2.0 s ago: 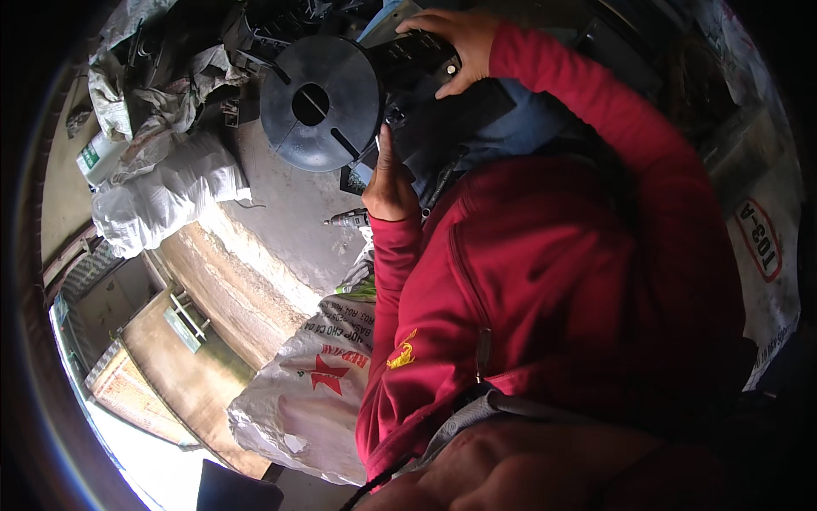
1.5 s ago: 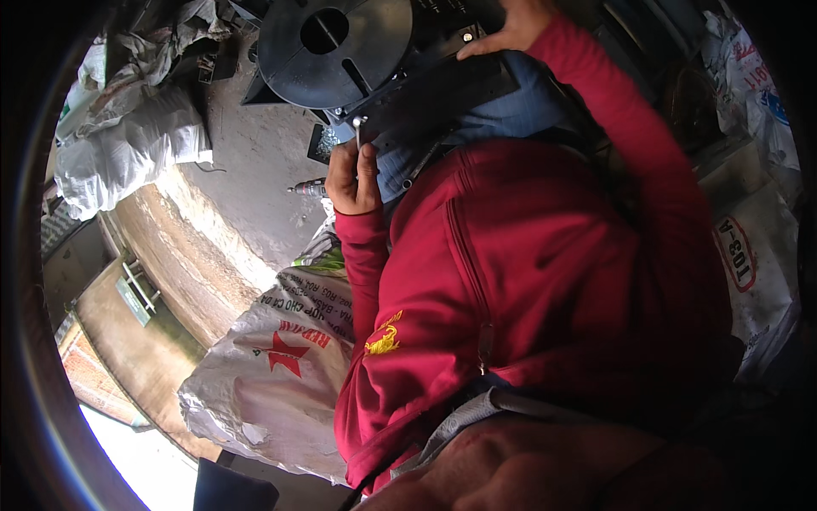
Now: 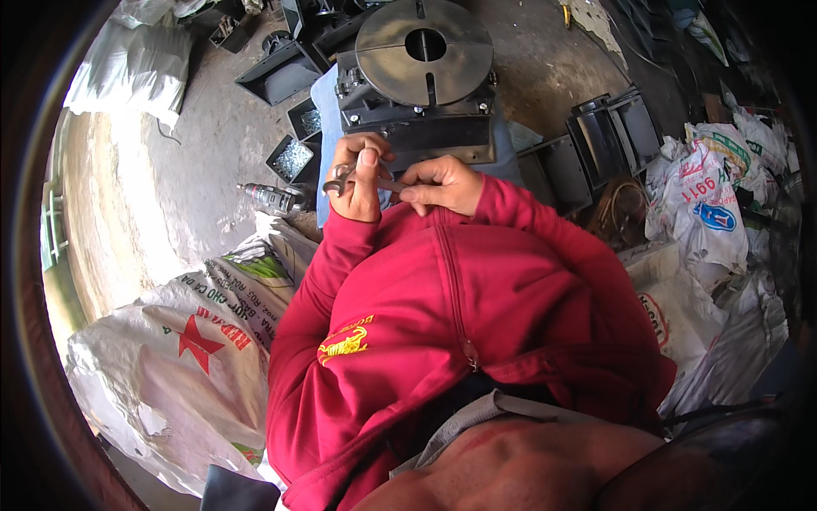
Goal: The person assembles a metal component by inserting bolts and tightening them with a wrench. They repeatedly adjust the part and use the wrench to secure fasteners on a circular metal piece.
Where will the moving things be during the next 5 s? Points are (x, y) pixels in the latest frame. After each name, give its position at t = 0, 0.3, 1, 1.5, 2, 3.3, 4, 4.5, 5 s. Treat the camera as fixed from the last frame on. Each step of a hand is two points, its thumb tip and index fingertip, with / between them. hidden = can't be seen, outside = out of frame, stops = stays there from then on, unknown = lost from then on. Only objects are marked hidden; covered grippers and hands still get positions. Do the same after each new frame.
silver ring wrench: (342, 180) (352, 171) (369, 153) hidden hidden hidden hidden (414, 123) (375, 178)
silver ring wrench: (389, 184) (438, 133) (430, 114) (439, 111) (436, 110) stops
left hand: (362, 152)/(376, 151) (322, 149)/(345, 162) (363, 180)/(362, 155) (377, 150)/(398, 109) (374, 147)/(384, 110) (378, 145)/(399, 112) (376, 144)/(391, 108) (383, 154)/(398, 120) (380, 168)/(392, 154)
right hand: (404, 195)/(395, 201) (465, 147)/(452, 150) (459, 113)/(449, 123) (453, 112)/(450, 119) (450, 111)/(446, 116) (445, 104)/(441, 111) (447, 108)/(447, 120) stops

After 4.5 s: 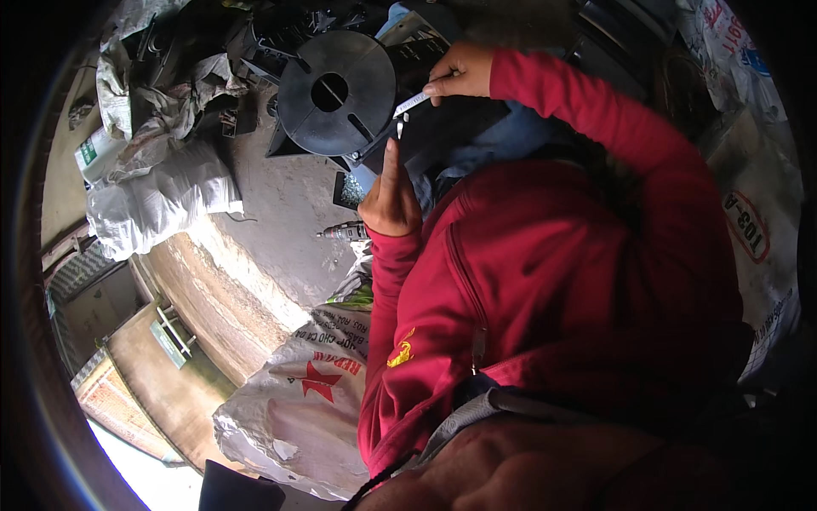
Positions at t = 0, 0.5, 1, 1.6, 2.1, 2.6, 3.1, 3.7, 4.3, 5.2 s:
silver ring wrench: (400, 132) (384, 210) (372, 231) (313, 213) (295, 244) (324, 192) (340, 184) (345, 178) (339, 181) (346, 175)
silver ring wrench: (412, 102) (403, 106) (385, 126) (383, 129) (379, 132) (377, 135) (391, 122) (386, 126) (387, 122) (399, 113)
left hand: (393, 172)/(380, 141) (400, 183)/(399, 168) (406, 226)/(415, 208) (395, 171)/(385, 138) (398, 172)/(394, 143) (405, 159)/(392, 123) (409, 160)/(402, 124) (403, 157)/(394, 127) (394, 167)/(387, 136) (385, 168)/(373, 140)
right hand: (426, 95)/(434, 104) (425, 93)/(434, 99) (427, 88)/(437, 95) (430, 84)/(442, 94) (431, 87)/(441, 96) (431, 85)/(443, 95) (437, 85)/(450, 94) (428, 81)/(445, 89) (431, 89)/(449, 96) (428, 89)/(448, 97)

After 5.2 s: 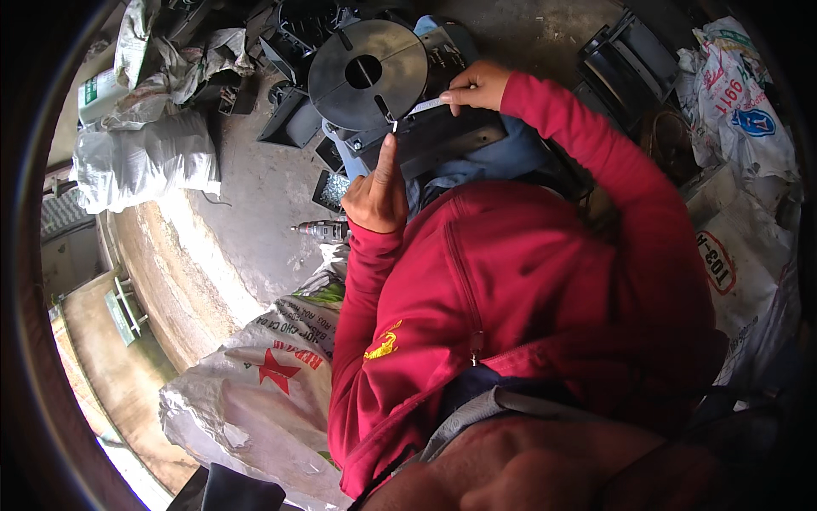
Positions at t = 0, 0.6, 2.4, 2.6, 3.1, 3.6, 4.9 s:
black bracket assembly with slotted round disc: (393, 97) (393, 97) (393, 97) (389, 104) (396, 104) (398, 73) (402, 108)
silver ring wrench: (393, 130) (385, 147) (403, 206) stops
silver ring wrench: (428, 105) (424, 106) (415, 209) stops
left hand: (384, 164)/(383, 133) (396, 168)/(405, 133) (388, 177)/(349, 148) (379, 153)/(323, 97) (378, 151)/(338, 100) (426, 160)/(392, 123) (372, 158)/(339, 102)
right hand: (440, 100)/(455, 112) (435, 101)/(449, 113) (453, 130)/(444, 142) (435, 104)/(427, 124) (427, 106)/(428, 119) (420, 42)/(424, 50) (470, 129)/(449, 48)

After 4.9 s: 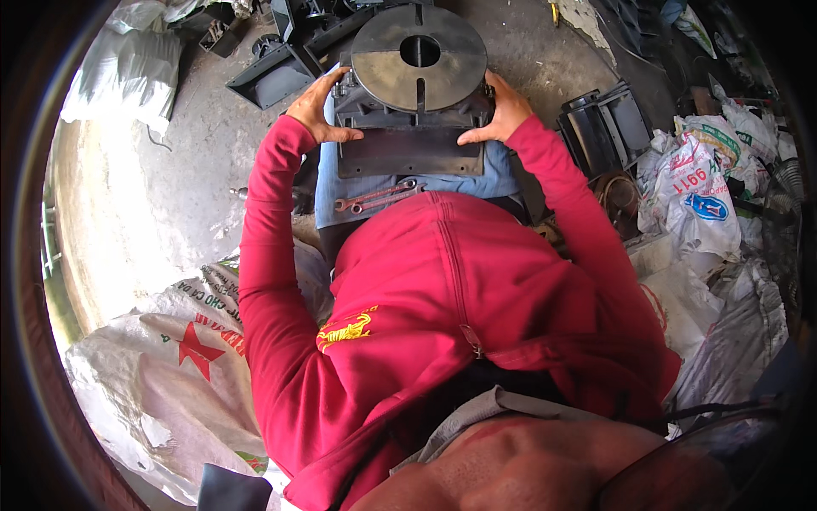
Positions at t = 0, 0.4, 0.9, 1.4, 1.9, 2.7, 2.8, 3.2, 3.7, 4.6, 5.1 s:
handful of silver bolts: hidden hidden hidden hidden hidden hidden hidden hidden hidden (310, 117) (402, 167)
left hand: (357, 137)/(346, 69) (360, 132)/(343, 68) (276, 148)/(272, 144) (301, 146)/(294, 144) (319, 123)/(319, 134) (330, 131)/(323, 131) (333, 133)/(325, 133) (330, 139)/(324, 137) (328, 132)/(323, 132) (306, 115)/(305, 114) (375, 175)/(378, 158)
right hand: (462, 140)/(476, 61) (463, 122)/(470, 54) (493, 118)/(480, 118) (429, 166)/(404, 163) (434, 166)/(414, 169) (437, 171)/(419, 180) (436, 172)/(416, 181) (430, 170)/(411, 179) (423, 170)/(406, 180) (419, 146)/(393, 154) (399, 140)/(368, 156)

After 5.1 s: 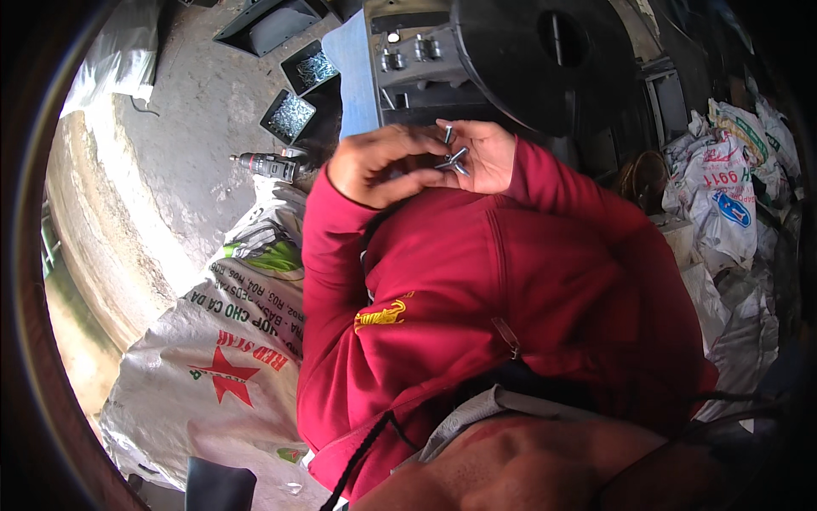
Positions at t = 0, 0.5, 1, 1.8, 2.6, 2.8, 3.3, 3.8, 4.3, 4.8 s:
handful of silver bolts: (454, 158) (458, 157) (448, 162) (472, 162) (467, 148) (464, 147) (462, 148) (450, 169) (455, 172) (453, 180)
small steel nuts: hidden hidden hidden hidden hidden hidden hidden (447, 152) (463, 157) (462, 169)
left hand: (424, 171)/(429, 151) (289, 103)/(293, 104) (408, 163)/(410, 134) (311, 117)/(297, 115) (297, 126)/(289, 131) (307, 118)/(297, 120) (291, 115)/(287, 117) (428, 154)/(431, 138) (440, 170)/(458, 153) (443, 156)/(453, 141)
right hand: (447, 118)/(407, 136) (439, 131)/(407, 132) (422, 142)/(405, 151) (444, 149)/(416, 149) (453, 125)/(419, 135) (459, 110)/(416, 131) (448, 120)/(415, 128) (444, 116)/(408, 134) (436, 123)/(402, 134) (446, 108)/(424, 145)

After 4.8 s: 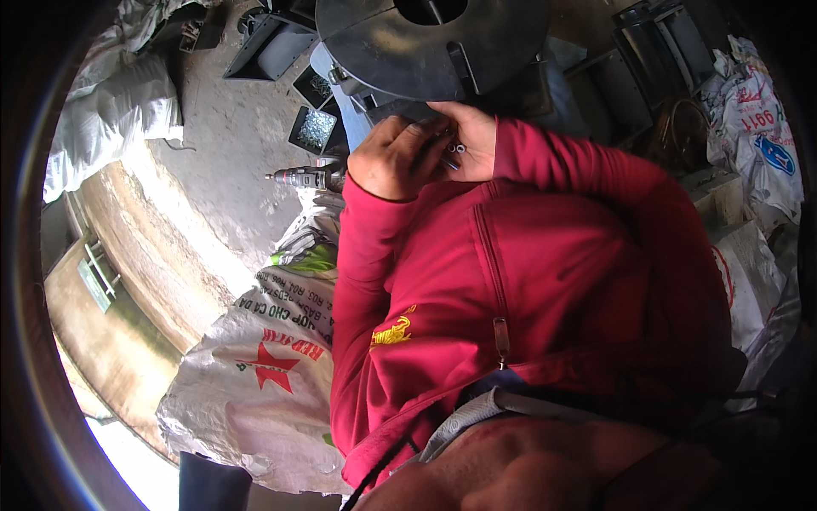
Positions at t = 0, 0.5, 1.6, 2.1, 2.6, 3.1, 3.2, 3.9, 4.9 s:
single silver bolt: hidden (407, 135) (389, 104) (385, 98) (383, 98) (381, 98) (381, 97) hidden hidden
single small steel nut: hidden hidden (363, 111) (378, 109) (346, 122) (337, 110) (348, 102) hidden hidden
left hand: (434, 140)/(436, 124) (395, 142)/(389, 133) (361, 122)/(361, 114) (375, 117)/(376, 109) (349, 131)/(341, 118) (345, 117)/(332, 103) (355, 108)/(338, 97) (370, 110)/(368, 102) (367, 108)/(352, 101)
right hand: (428, 93)/(413, 133) (416, 136)/(407, 139) (398, 103)/(395, 111) (400, 97)/(405, 106) (394, 96)/(412, 106) (394, 97)/(410, 104) (394, 98)/(410, 104) (393, 96)/(408, 106) (393, 101)/(403, 109)

